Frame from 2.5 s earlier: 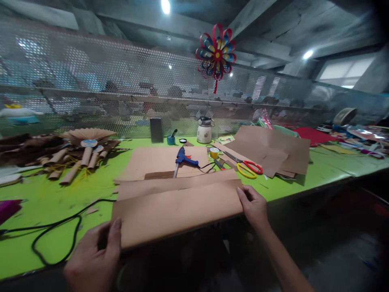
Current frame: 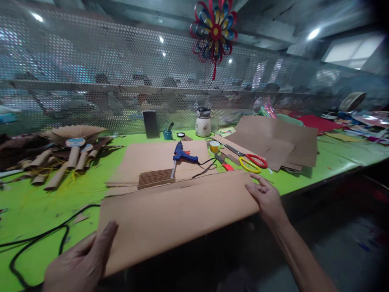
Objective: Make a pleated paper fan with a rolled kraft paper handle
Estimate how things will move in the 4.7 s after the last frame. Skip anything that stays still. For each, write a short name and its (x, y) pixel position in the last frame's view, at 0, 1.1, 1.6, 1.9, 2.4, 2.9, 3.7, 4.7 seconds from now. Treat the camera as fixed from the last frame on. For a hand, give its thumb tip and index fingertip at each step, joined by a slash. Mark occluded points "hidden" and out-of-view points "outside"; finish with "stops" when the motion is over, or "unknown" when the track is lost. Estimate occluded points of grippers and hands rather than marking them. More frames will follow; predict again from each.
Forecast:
folded kraft paper sheet: (182, 216) (180, 215) (190, 210) (192, 211) (191, 215) (190, 215) (187, 217) (184, 214)
right hand: (247, 183)/(247, 173) (239, 179)/(243, 188) (239, 181)/(244, 188) (241, 183)/(248, 191) (238, 184)/(248, 193) (236, 185)/(243, 193) (237, 185)/(243, 188) (224, 202)/(224, 192)

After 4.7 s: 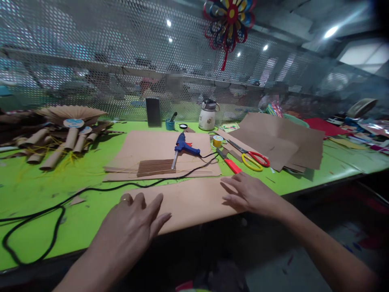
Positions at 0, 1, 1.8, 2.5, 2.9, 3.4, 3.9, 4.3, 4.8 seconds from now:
folded kraft paper sheet: (182, 204) (184, 205) (180, 207) (180, 206) (179, 206) (178, 196) stops
right hand: (224, 196)/(225, 187) (192, 259)/(180, 222) (193, 249)/(182, 217) (201, 237)/(187, 221) (205, 226)/(194, 213) (198, 210)/(189, 206) (198, 221)/(187, 213) (189, 246)/(184, 216) (195, 241)/(190, 216)

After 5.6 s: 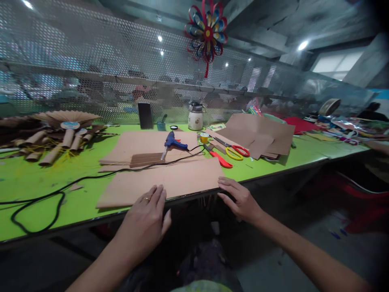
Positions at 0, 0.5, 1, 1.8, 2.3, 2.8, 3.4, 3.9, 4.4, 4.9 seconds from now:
red utility knife: (219, 158) (219, 158) (219, 158) (219, 158) (219, 158) (217, 158) (242, 154) (252, 181) (251, 177) (257, 191)
left hand: (166, 209)/(167, 192) (166, 211)/(166, 192) (165, 219)/(164, 197) (115, 240)/(107, 211) (138, 201)/(138, 198) (184, 170)/(185, 175) (187, 172)/(186, 171) (187, 172)/(184, 168) (182, 168)/(181, 170) (190, 173)/(192, 171)
right hand: (221, 195)/(216, 187) (235, 187)/(230, 182) (184, 214)/(178, 195) (186, 213)/(180, 194) (183, 214)/(180, 192) (215, 161)/(213, 160) (243, 156)/(240, 158) (246, 170)/(242, 173) (241, 170)/(241, 176) (248, 188)/(238, 185)

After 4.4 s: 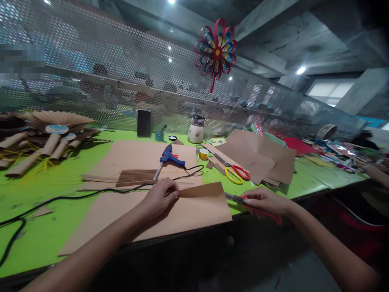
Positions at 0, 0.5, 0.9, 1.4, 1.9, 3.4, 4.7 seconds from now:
red utility knife: (252, 207) (258, 225) (250, 225) (251, 226) (253, 228) (251, 233) (232, 248)
left hand: (177, 193)/(176, 194) (186, 199)/(188, 196) (191, 209)/(189, 196) (191, 208)/(192, 199) stops
right hand: (244, 202)/(242, 207) (250, 227)/(239, 218) (251, 229)/(237, 218) (248, 231)/(236, 218) (253, 236)/(242, 222) (244, 236)/(247, 235) (232, 251)/(233, 246)

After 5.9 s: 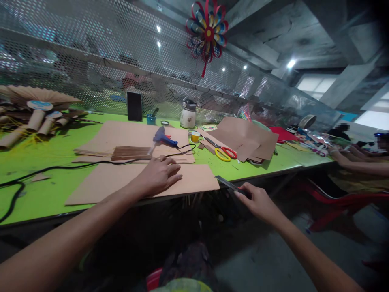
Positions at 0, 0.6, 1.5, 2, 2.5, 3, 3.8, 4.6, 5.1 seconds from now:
folded kraft paper sheet: (148, 181) (147, 181) (150, 182) (149, 181) (150, 181) (150, 180) (151, 180) (156, 182) (161, 184)
red utility knife: (238, 190) (232, 197) (210, 202) (204, 201) (197, 202) (191, 203) (177, 206) (187, 202) (185, 202)
left hand: (182, 175)/(180, 172) (181, 175)/(179, 172) (181, 176)/(179, 172) (181, 175)/(178, 172) (181, 175)/(179, 172) (181, 175)/(178, 172) (181, 175)/(178, 173) (126, 186)/(133, 180) (133, 193)/(141, 183)
right hand: (236, 192)/(240, 195) (231, 200)/(228, 197) (208, 208)/(205, 204) (201, 207)/(198, 200) (196, 209)/(193, 205) (187, 211)/(185, 206) (174, 213)/(172, 205) (184, 211)/(181, 205) (182, 210)/(177, 206)

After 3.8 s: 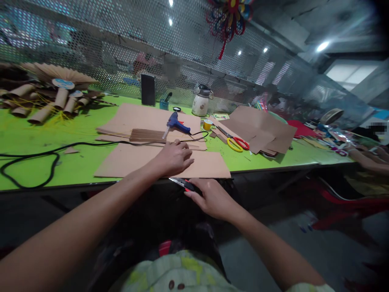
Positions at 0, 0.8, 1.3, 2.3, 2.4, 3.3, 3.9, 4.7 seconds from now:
folded kraft paper sheet: (165, 162) (170, 164) (175, 166) (176, 170) stops
red utility knife: (190, 187) (199, 185) (198, 185) (200, 192) (199, 193) (163, 199) (144, 205) (184, 234)
left hand: (194, 160)/(190, 158) (143, 165)/(149, 161) (150, 172)/(156, 164) (146, 171)/(156, 165) stops
right hand: (187, 193)/(185, 186) (197, 192)/(193, 187) (195, 191)/(190, 187) (198, 199)/(193, 191) (197, 199)/(193, 191) (163, 208)/(161, 199) (143, 215)/(143, 204) (193, 238)/(187, 226)

